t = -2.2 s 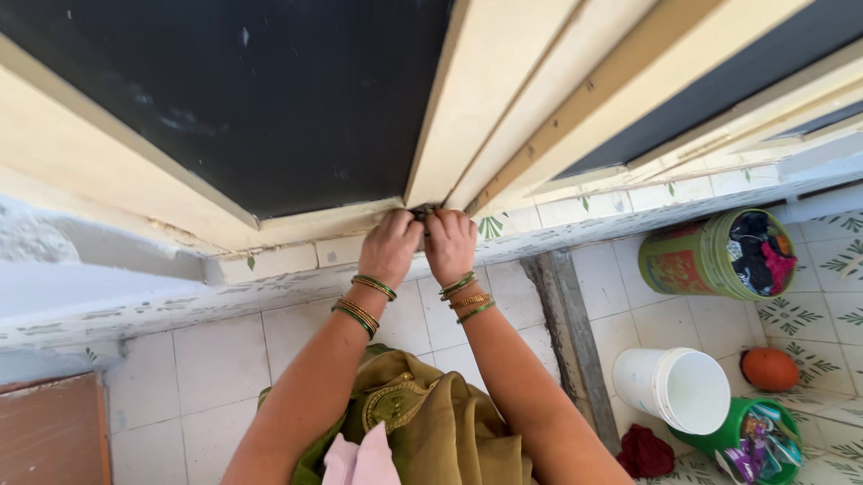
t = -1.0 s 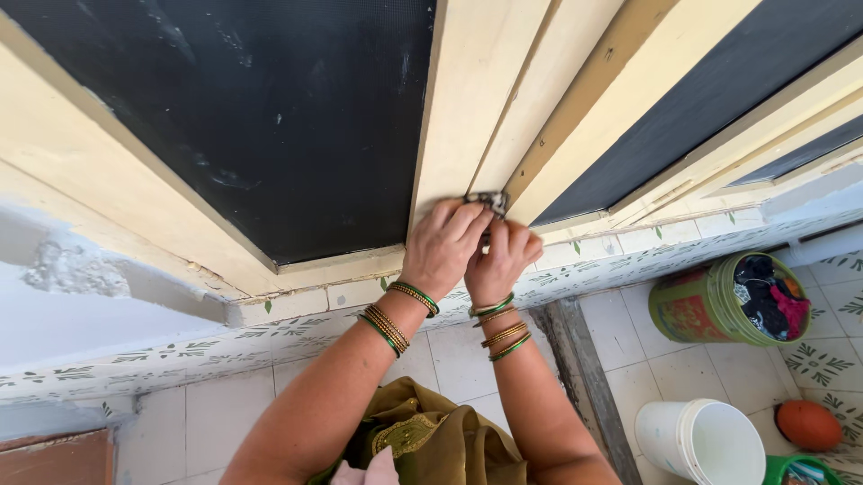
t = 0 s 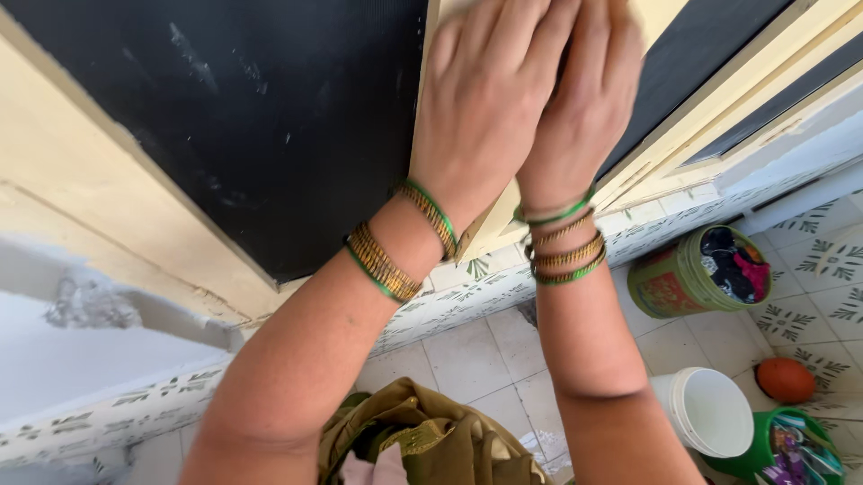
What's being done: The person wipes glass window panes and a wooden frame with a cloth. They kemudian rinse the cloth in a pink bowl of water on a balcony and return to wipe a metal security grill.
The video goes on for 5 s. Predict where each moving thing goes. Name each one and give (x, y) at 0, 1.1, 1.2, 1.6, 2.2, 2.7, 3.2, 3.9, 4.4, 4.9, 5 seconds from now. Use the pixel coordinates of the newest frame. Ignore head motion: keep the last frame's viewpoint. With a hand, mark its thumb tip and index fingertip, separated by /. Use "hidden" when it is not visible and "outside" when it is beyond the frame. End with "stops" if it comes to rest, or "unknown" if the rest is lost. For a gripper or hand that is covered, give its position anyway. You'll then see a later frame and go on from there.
black and white patterned cloth: hidden (437, 242) (432, 255) (414, 269) (315, 306) (445, 267) (466, 253) (503, 247) (516, 264) (582, 216) (575, 221)
left hand: (540, 57)/outside (432, 269)/(433, 252) (431, 279)/(431, 262) (399, 311)/(401, 284) (316, 362)/(295, 318) (441, 312)/(435, 272) (454, 288)/(450, 257) (493, 289)/(496, 247) (529, 301)/(512, 259) (517, 295)/(490, 261) (515, 295)/(487, 262)
right hand: (540, 46)/outside (440, 271)/(442, 244) (439, 276)/(438, 249) (423, 282)/(419, 257) (307, 337)/(299, 313) (444, 287)/(443, 265) (466, 284)/(451, 268) (490, 273)/(483, 252) (508, 282)/(504, 260) (583, 239)/(576, 218) (574, 243)/(567, 224)

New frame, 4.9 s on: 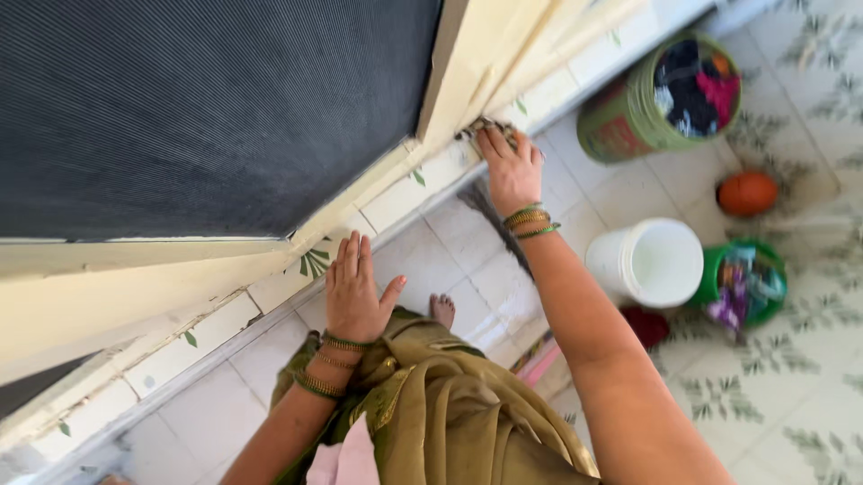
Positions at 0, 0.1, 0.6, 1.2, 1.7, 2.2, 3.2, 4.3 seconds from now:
black and white patterned cloth: (488, 133) (484, 138) (408, 194) (462, 171) (498, 133) (596, 65) (655, 23) (555, 105)
left hand: (401, 276)/(359, 235) (400, 275)/(355, 237) (393, 271)/(361, 235) (451, 254)/(433, 210) (506, 203)/(493, 156) (534, 171)/(530, 123) (515, 151)/(517, 126) (512, 149)/(519, 127)
right hand: (494, 167)/(481, 138) (487, 172)/(474, 145) (431, 221)/(409, 197) (480, 197)/(459, 180) (510, 173)/(502, 144) (590, 102)/(580, 79) (645, 74)/(638, 53) (571, 132)/(554, 112)

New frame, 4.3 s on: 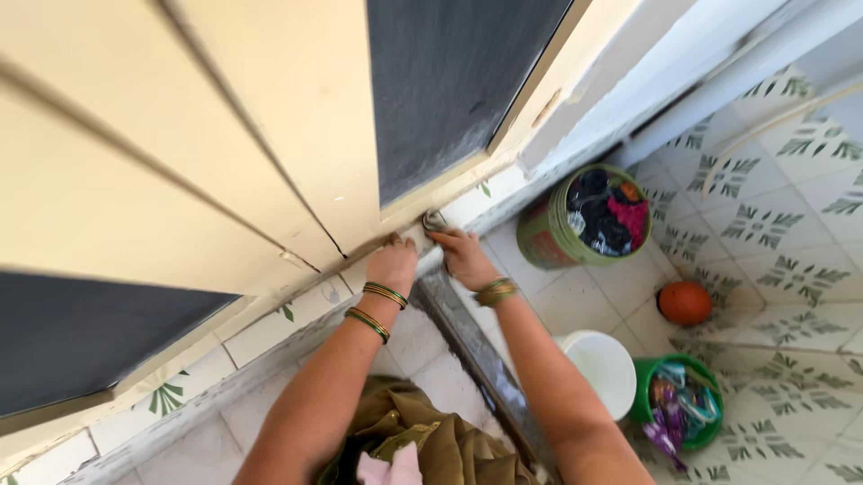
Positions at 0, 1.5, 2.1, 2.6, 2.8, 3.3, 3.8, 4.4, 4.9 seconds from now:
black and white patterned cloth: (434, 222) hidden (358, 17) (407, 167) (406, 48) (420, 97) (381, 64) (457, 8) outside
left hand: (401, 257)/(408, 237) (374, 183)/(335, 104) (371, 201)/(321, 128) (364, 197)/(333, 127) (362, 202)/(330, 127) (363, 202)/(333, 128) (364, 202)/(336, 129) (362, 205)/(337, 133) (355, 209)/(328, 141)
right hand: (450, 248)/(434, 229) (314, 163)/(357, 122) (341, 46)/outside (379, 171)/(389, 151) (404, 69)/(426, 31) (417, 94)/(434, 102) (402, 45)/(418, 49) outside outside

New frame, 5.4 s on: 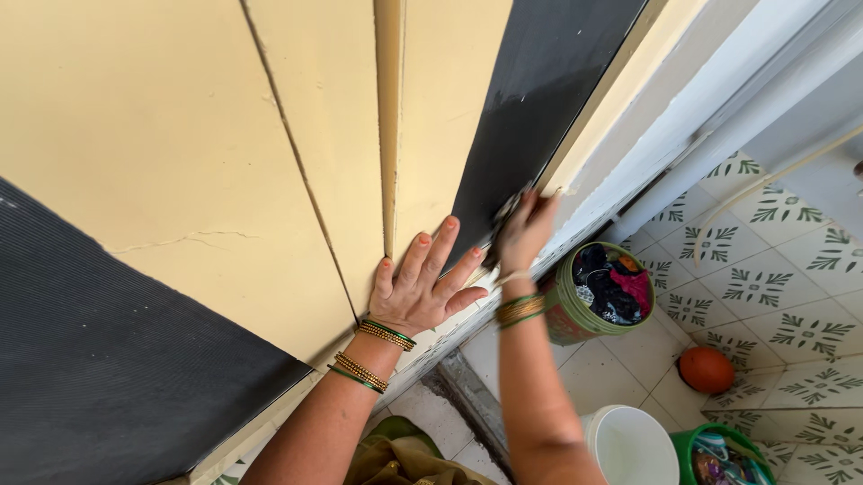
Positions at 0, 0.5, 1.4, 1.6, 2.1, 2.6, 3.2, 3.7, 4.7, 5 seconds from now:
black and white patterned cloth: (510, 218) (494, 242) (494, 240) (494, 239) (500, 237) (487, 232) (497, 232) (500, 226) (473, 265) (441, 313)
left hand: (485, 290)/(478, 243) (488, 287)/(478, 233) (479, 266)/(473, 240) (476, 266)/(471, 245) (473, 268)/(470, 245) (476, 263)/(470, 240) (469, 262)/(463, 243) (471, 263)/(462, 246) (473, 270)/(461, 240) (473, 270)/(461, 240)
right hand: (533, 189)/(536, 187) (491, 232)/(494, 235) (480, 247)/(481, 245) (504, 231)/(503, 232) (517, 219)/(514, 224) (495, 227)/(495, 224) (513, 207)/(510, 211) (521, 193)/(519, 196) (487, 239)/(489, 239) (457, 264)/(460, 262)

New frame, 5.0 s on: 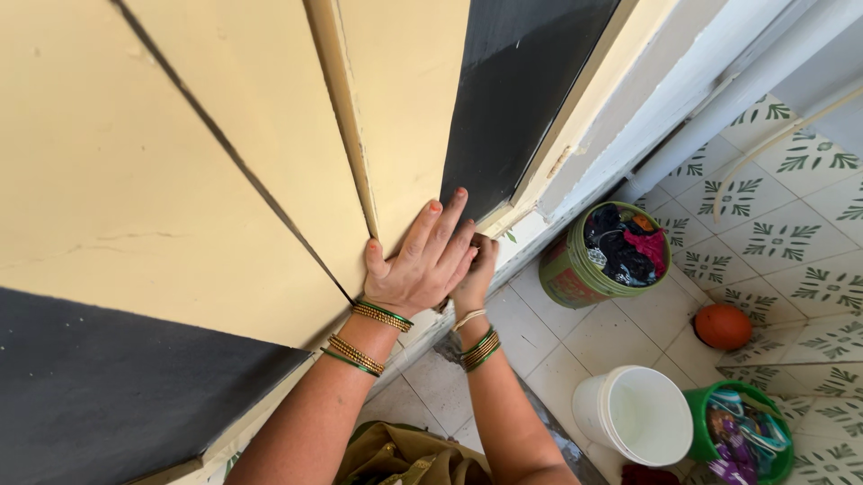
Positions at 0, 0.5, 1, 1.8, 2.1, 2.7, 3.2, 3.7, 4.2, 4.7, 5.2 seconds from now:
black and white patterned cloth: (454, 286) (489, 233) (445, 306) (428, 318) (442, 301) (431, 304) (428, 299) (428, 305) (488, 235) (422, 309) (416, 318)
left hand: (474, 245)/(461, 213) (475, 245)/(462, 213) (477, 247)/(466, 222) (471, 253)/(463, 232) (467, 252)/(459, 235) (457, 250)/(450, 235) (456, 249)/(448, 230) (457, 243)/(450, 226) (458, 241)/(450, 226) (452, 241)/(441, 229) (464, 288)/(451, 238)
right hand: (470, 234)/(473, 232) (504, 208)/(504, 209) (440, 258)/(443, 255) (442, 253)/(441, 256) (453, 254)/(453, 254) (443, 251)/(444, 252) (443, 247)/(445, 250) (439, 260)/(445, 254) (505, 206)/(507, 203) (423, 247)/(428, 248) (419, 259)/(423, 259)

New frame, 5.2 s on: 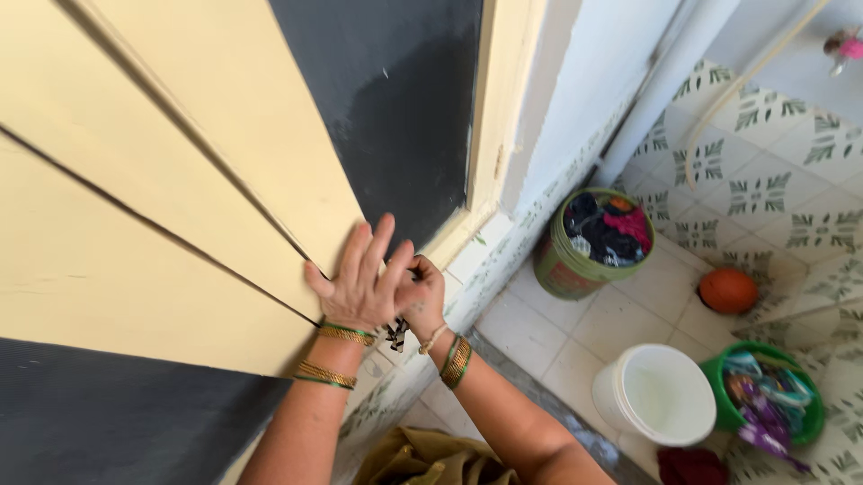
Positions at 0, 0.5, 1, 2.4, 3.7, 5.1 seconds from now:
black and white patterned cloth: (399, 321) (389, 100) (401, 102) (398, 162) (433, 251) outside
left hand: (423, 281)/(404, 239) (433, 298)/(403, 246) (426, 297)/(398, 244) (401, 240)/(394, 225) (393, 235)/(383, 224) outside
right hand: (394, 267)/(398, 266) (417, 59)/(415, 71) (421, 62)/(420, 67) (384, 100)/(370, 97) (428, 244)/(433, 224) (34, 319)/outside

